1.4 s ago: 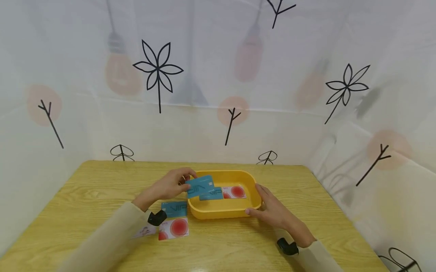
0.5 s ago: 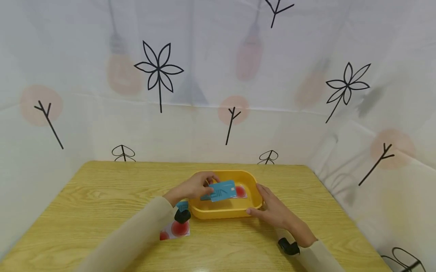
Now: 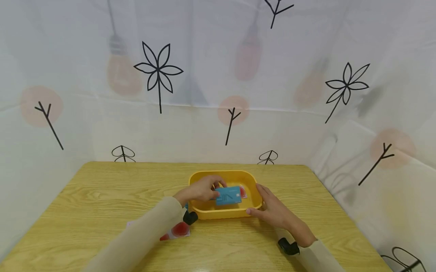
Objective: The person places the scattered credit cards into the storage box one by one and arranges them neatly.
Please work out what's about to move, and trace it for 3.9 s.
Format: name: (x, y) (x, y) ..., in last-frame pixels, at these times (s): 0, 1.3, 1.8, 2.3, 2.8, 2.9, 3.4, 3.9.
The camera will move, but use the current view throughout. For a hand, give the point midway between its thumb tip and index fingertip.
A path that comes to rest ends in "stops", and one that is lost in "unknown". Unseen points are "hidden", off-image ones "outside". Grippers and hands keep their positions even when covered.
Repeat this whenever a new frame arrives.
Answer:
teal VIP card: (228, 196) (236, 201) (237, 202) stops
left hand: (229, 192) (236, 198) (237, 200) (237, 202) (239, 201) (239, 201) (238, 199) (226, 200)

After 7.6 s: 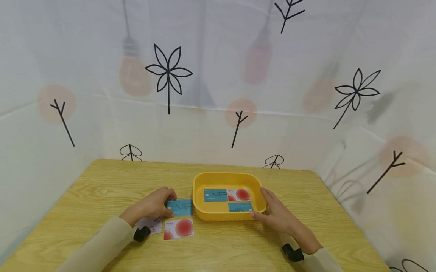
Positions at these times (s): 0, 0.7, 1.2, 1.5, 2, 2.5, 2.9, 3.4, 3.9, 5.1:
teal VIP card: (179, 208) (179, 207) (179, 206) (180, 206) (180, 205) (176, 202) (174, 197) (178, 190) (187, 189) (211, 192)
left hand: (180, 209) (180, 206) (177, 202) (178, 202) (178, 203) (173, 199) (169, 195) (175, 187) (184, 186) (208, 188)

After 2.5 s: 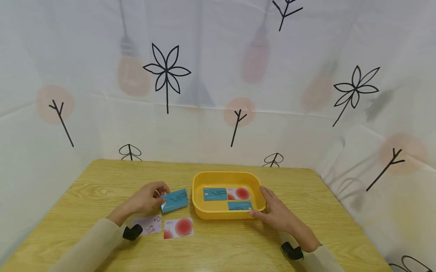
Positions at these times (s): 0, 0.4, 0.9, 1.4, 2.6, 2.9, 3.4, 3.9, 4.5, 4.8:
teal VIP card: (174, 200) (172, 196) (176, 188) (185, 187) (210, 190) (214, 193) (217, 199) (216, 201) stops
left hand: (172, 199) (169, 194) (174, 187) (183, 185) (207, 187) (212, 189) (217, 194) (217, 197) stops

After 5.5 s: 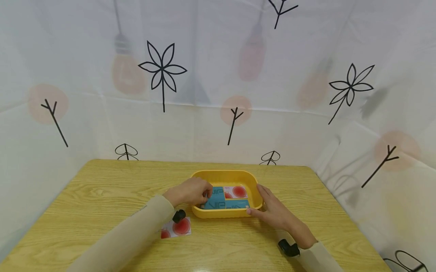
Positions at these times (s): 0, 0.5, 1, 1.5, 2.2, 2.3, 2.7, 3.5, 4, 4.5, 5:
left hand: (214, 201) (214, 201) (214, 201) (214, 199) (201, 195) (196, 195) (180, 201) (164, 216) (159, 224) (159, 222) (152, 223)

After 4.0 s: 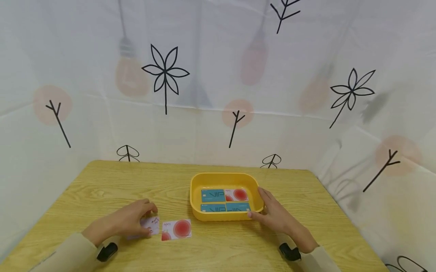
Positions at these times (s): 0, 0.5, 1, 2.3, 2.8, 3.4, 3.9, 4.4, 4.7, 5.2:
pale pink patterned card: (146, 227) (148, 224) (149, 221) (151, 219) (152, 218) (152, 217) (155, 212) (165, 202) (170, 197) (180, 192)
left hand: (160, 226) (160, 224) (153, 225) (156, 220) (157, 220) (157, 219) (159, 213) (169, 204) (174, 200) (185, 195)

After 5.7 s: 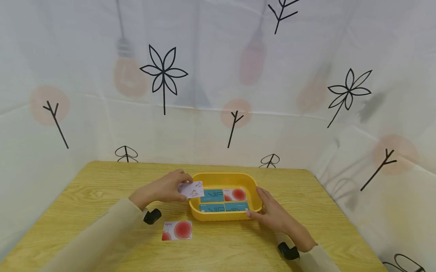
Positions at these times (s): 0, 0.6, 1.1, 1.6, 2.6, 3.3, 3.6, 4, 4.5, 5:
pale pink patterned card: (191, 190) (206, 190) (216, 189) (226, 187) (234, 190) (237, 192) stops
left hand: (196, 193) (211, 192) (221, 192) (230, 189) (240, 191) (241, 195) (241, 196) (241, 197) (240, 197) (240, 193)

